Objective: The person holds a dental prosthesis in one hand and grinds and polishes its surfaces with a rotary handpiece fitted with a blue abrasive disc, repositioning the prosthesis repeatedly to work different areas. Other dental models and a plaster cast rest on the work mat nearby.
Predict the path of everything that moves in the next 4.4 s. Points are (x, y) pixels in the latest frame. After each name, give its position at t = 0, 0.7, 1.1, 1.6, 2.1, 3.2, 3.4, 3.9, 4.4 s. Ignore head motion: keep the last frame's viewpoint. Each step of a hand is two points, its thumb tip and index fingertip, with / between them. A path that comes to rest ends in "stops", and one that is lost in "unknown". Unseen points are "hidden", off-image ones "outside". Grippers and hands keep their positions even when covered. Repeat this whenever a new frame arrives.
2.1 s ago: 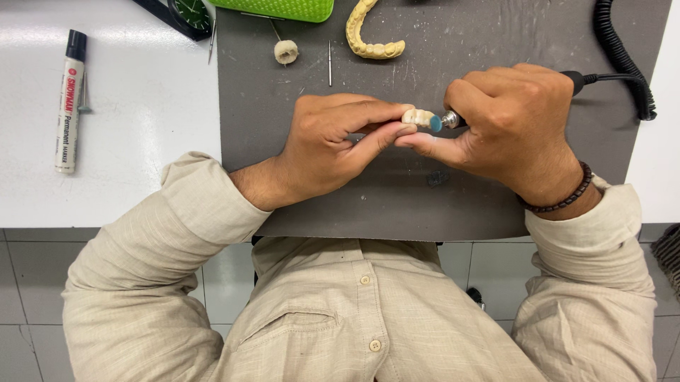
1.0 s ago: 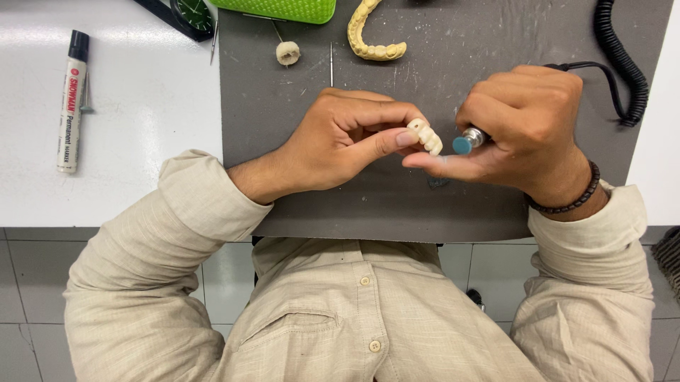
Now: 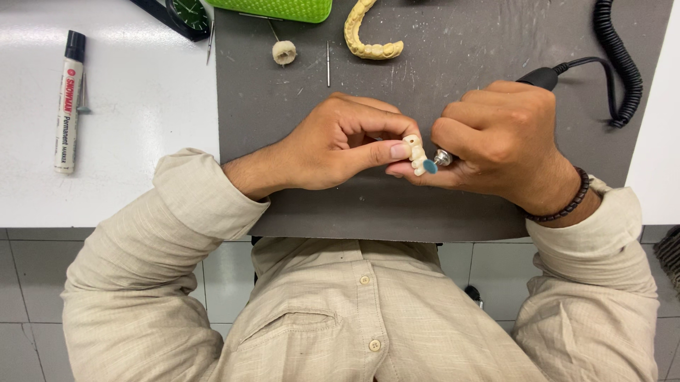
white dental bridge: (416, 155) (414, 153) (416, 155) (414, 152) (414, 105) (413, 118) (414, 117) (404, 100) (408, 103)
black rotary handpiece with blue disc: (491, 119) (492, 118) (493, 121) (493, 123) (510, 112) (498, 101) (499, 101) (499, 102) (486, 116)
left hand: (406, 152)/(417, 152) (406, 150)/(414, 158) (404, 152)/(416, 153) (404, 148)/(415, 150) (394, 114)/(407, 97) (399, 132)/(413, 110) (400, 133)/(412, 109) (389, 102)/(406, 79) (399, 136)/(415, 71)
right hand: (397, 167)/(469, 151) (396, 168)/(473, 149) (395, 169)/(471, 154) (393, 168)/(465, 157) (416, 120)/(447, 108) (414, 114)/(463, 115) (413, 114)/(463, 117) (410, 120)/(444, 107) (411, 125)/(420, 116)

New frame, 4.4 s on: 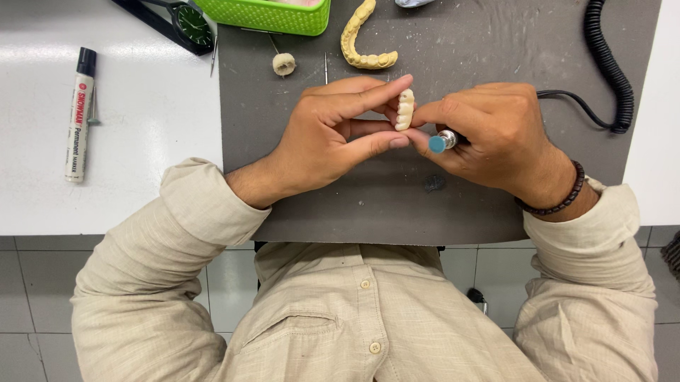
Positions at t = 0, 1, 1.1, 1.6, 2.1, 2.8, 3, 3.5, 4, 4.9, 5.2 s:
white dental bridge: (405, 109) (407, 129) (408, 128) (407, 129) (407, 130) (408, 134) (406, 135) (410, 133) (411, 128) (411, 132) (410, 119)
black rotary handpiece with blue disc: (481, 121) (488, 109) (489, 110) (489, 110) (489, 112) (489, 113) (487, 115) (496, 108) (502, 102) (494, 110) (511, 98)
left hand: (397, 141)/(410, 79) (400, 152)/(420, 109) (401, 152)/(420, 107) (399, 151)/(419, 108) (397, 150)/(420, 108) (398, 153)/(420, 117) (398, 155)/(419, 118) (399, 155)/(422, 115) (399, 149)/(423, 106) (396, 151)/(423, 109) (398, 142)/(422, 95)
right hand: (408, 131)/(417, 122) (399, 163)/(457, 129) (398, 162)/(459, 131) (398, 162)/(457, 130) (397, 162)/(451, 132) (398, 168)/(453, 134) (398, 169)/(450, 134) (401, 165)/(471, 129) (402, 162)/(478, 120) (401, 161)/(465, 130) (413, 148)/(486, 116)

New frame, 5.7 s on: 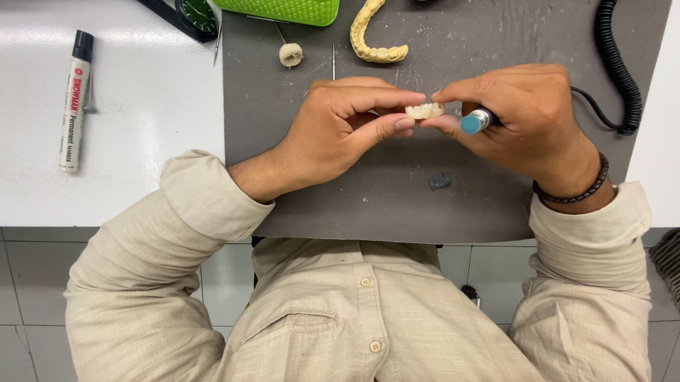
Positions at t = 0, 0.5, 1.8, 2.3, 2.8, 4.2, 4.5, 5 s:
white dental bridge: (424, 110) (423, 116) (422, 111) (411, 94) (398, 101) (401, 114) stops
black rotary handpiece with blue disc: (508, 107) (509, 100) (507, 98) (503, 97) (474, 115) (484, 100) stops
left hand: (403, 121)/(423, 98) (408, 133)/(419, 113) (407, 122)/(417, 102) (389, 106)/(407, 84) (381, 117)/(390, 89) (394, 132)/(397, 124) (394, 131)/(398, 122) (392, 127)/(393, 119)
right hand: (424, 120)/(442, 95) (401, 153)/(475, 123) (399, 130)/(478, 120) (423, 102)/(438, 80) (418, 105)/(417, 93) (411, 116)/(455, 115) (413, 113)/(455, 117) (404, 112)/(456, 115)

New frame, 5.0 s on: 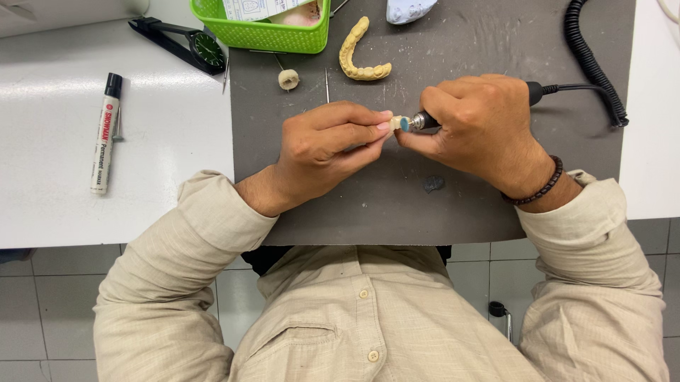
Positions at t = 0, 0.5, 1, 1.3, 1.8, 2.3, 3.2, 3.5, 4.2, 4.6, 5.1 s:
white dental bridge: (396, 123) (398, 123) (395, 124) (397, 114) (391, 117) (397, 121) (391, 106) (393, 109) (400, 122) stops
black rotary handpiece with blue disc: (473, 107) (472, 109) (471, 110) (478, 103) (479, 105) (474, 108) (472, 113) (468, 115) (476, 104) (477, 105) (487, 101)
left hand: (386, 137)/(385, 129) (387, 138)/(387, 131) (388, 139)/(386, 133) (380, 123)/(378, 116) (383, 129)/(379, 124) (385, 133)/(382, 128) (376, 116)/(373, 107) (383, 122)/(389, 106) (391, 136)/(394, 123) stops
right hand: (399, 124)/(447, 123) (402, 128)/(441, 124) (402, 129)/(442, 123) (398, 116)/(454, 119) (401, 121)/(453, 119) (402, 122)/(447, 124) (398, 118)/(404, 96) (397, 119)/(400, 98) (392, 145)/(452, 123) (393, 144)/(449, 123) (403, 142)/(460, 120)

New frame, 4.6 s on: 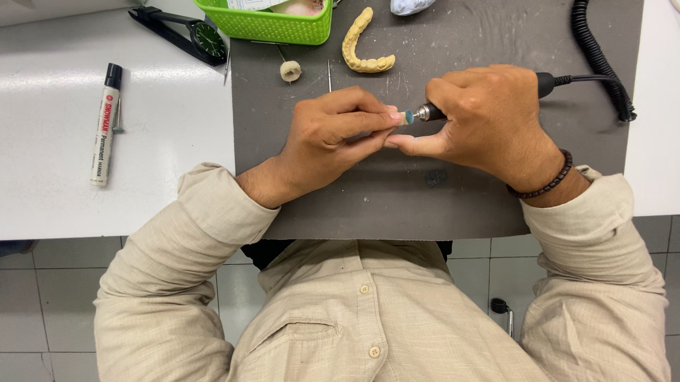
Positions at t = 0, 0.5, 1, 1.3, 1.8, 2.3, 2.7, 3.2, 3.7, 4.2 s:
white dental bridge: (402, 118) (405, 117) (396, 105) (406, 127) (409, 138) (408, 139) (408, 136) (414, 138) stops
left hand: (393, 133)/(399, 120) (394, 132)/(399, 118) (392, 120)/(399, 94) (398, 134)/(413, 115) (400, 145)/(417, 127) (399, 146)/(417, 129) (399, 145)/(417, 125) (400, 147)/(418, 132) stops
right hand: (396, 138)/(452, 117) (405, 137)/(464, 115) (409, 113)/(416, 94) (402, 146)/(445, 120) (399, 143)/(456, 126) (396, 144)/(450, 129) (397, 143)/(449, 127) (402, 154)/(461, 120) (397, 160)/(462, 132) (398, 161)/(473, 130)

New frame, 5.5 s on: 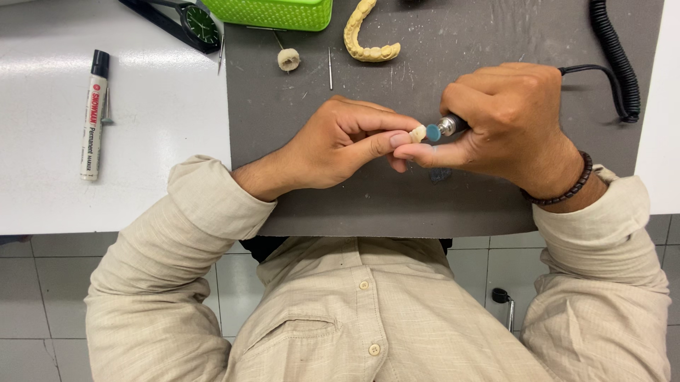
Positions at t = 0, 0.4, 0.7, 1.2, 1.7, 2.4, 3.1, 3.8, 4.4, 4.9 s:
white dental bridge: (418, 134) (417, 134) (417, 133) (419, 135) (411, 128) (408, 129) (407, 103) (395, 98) stops
black rotary handpiece with blue disc: (492, 104) (491, 105) (488, 108) (498, 102) (510, 92) (494, 101) (526, 73) (481, 44) (491, 32) (486, 32)
left hand: (401, 141)/(422, 129) (399, 141)/(421, 129) (398, 140)/(420, 129) (402, 143)/(423, 132) (400, 134)/(414, 129) (401, 134)/(407, 137) (396, 118)/(404, 100) (371, 37)/(377, 14) (386, 21)/(386, 7) (390, 34)/(391, 11)
right hand: (404, 151)/(474, 125) (401, 151)/(466, 126) (400, 152)/(464, 129) (401, 159)/(474, 123) (407, 143)/(485, 111) (400, 144)/(468, 122) (428, 104)/(501, 84) (440, 27)/outside outside (424, 6)/outside

